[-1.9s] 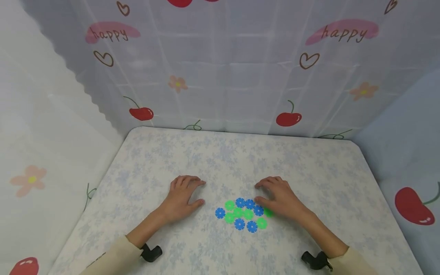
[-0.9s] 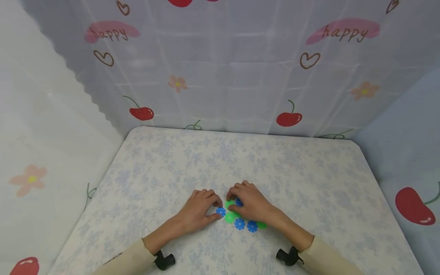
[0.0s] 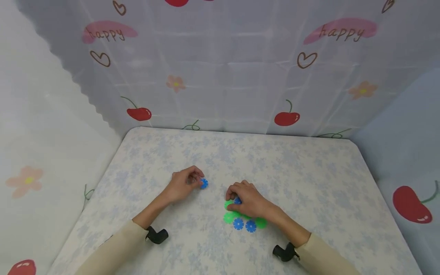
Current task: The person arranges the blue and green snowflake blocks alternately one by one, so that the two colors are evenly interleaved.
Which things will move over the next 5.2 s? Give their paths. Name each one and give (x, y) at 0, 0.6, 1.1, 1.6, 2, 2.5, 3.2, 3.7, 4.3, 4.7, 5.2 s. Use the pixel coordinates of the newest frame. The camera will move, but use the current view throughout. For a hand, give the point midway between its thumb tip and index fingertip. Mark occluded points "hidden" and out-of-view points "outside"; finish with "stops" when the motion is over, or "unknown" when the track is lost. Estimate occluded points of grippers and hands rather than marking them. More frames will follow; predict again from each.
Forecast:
blue snowflake block: (203, 183) (188, 168) stops
green snowflake block: (230, 205) (230, 205) (230, 205) (228, 202) (223, 196) (211, 180) (197, 166) stops
left hand: (205, 180) (189, 164) stops
right hand: (229, 205) (230, 205) (230, 205) (228, 201) (225, 192) (213, 178) (199, 163) (196, 166) (195, 167) (195, 167) (203, 170)

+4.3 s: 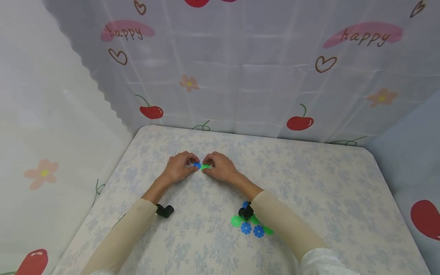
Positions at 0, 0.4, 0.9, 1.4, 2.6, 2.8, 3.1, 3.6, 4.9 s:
blue snowflake block: (246, 205) (246, 205) (246, 205) (246, 205) (248, 205) (247, 204) (242, 198) (226, 187) (216, 169)
right hand: (205, 168) (205, 168) (213, 171) (234, 192) (250, 205) (249, 203) (245, 195) (229, 184) (217, 170)

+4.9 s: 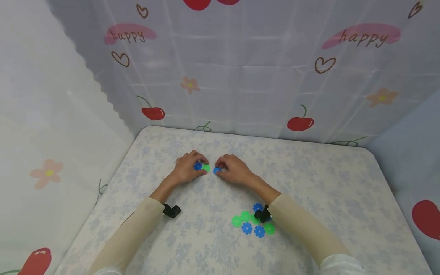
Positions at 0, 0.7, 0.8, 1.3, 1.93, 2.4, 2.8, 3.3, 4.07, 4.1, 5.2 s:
green snowflake block: (245, 216) (245, 216) (245, 216) (245, 216) (245, 216) (245, 216) (246, 215) (244, 201) (230, 182) (230, 181) (222, 170)
right hand: (217, 171) (215, 170) (215, 170) (228, 178) (244, 200) (248, 215) (247, 216) (245, 198) (232, 179) (231, 179) (224, 170)

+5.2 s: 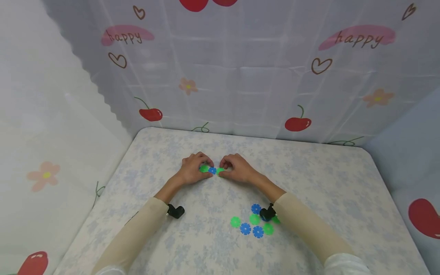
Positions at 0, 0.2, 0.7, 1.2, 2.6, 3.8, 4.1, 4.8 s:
blue snowflake block: (245, 228) (245, 228) (245, 228) (245, 228) (245, 228) (242, 205) (238, 191) (230, 174)
left hand: (215, 170) (214, 171) (215, 171) (216, 172) (224, 172) stops
right hand: (222, 171) (223, 172) (223, 172) (227, 174) (240, 213) (243, 202) (239, 188) (231, 172)

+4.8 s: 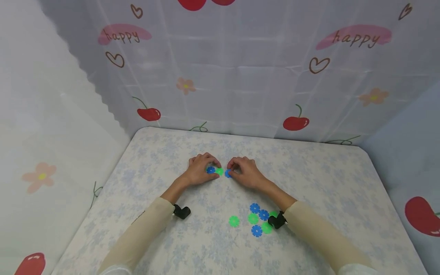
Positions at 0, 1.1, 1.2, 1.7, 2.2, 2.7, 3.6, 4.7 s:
green snowflake block: (234, 221) (234, 221) (234, 221) (234, 221) (234, 221) (235, 220) (238, 196) (237, 174)
left hand: (221, 171) (222, 171) (222, 172) (226, 173) (232, 173) stops
right hand: (230, 171) (230, 174) (231, 175) (236, 194) (235, 219) (234, 222) (239, 194) (237, 175)

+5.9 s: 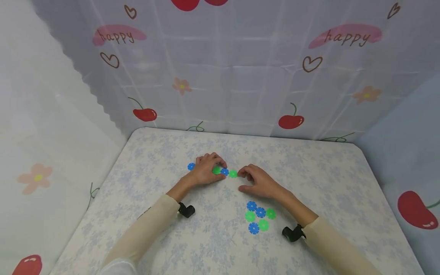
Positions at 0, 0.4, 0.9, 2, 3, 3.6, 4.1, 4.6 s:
blue snowflake block: (252, 205) (252, 205) (252, 205) (248, 185) (243, 176) stops
left hand: (228, 172) (230, 172) (237, 175) (236, 174) (236, 174) (236, 174) (237, 174) (245, 175)
right hand: (240, 182) (250, 202) (254, 206) (251, 183) (244, 176) (242, 175) (251, 193) (251, 214)

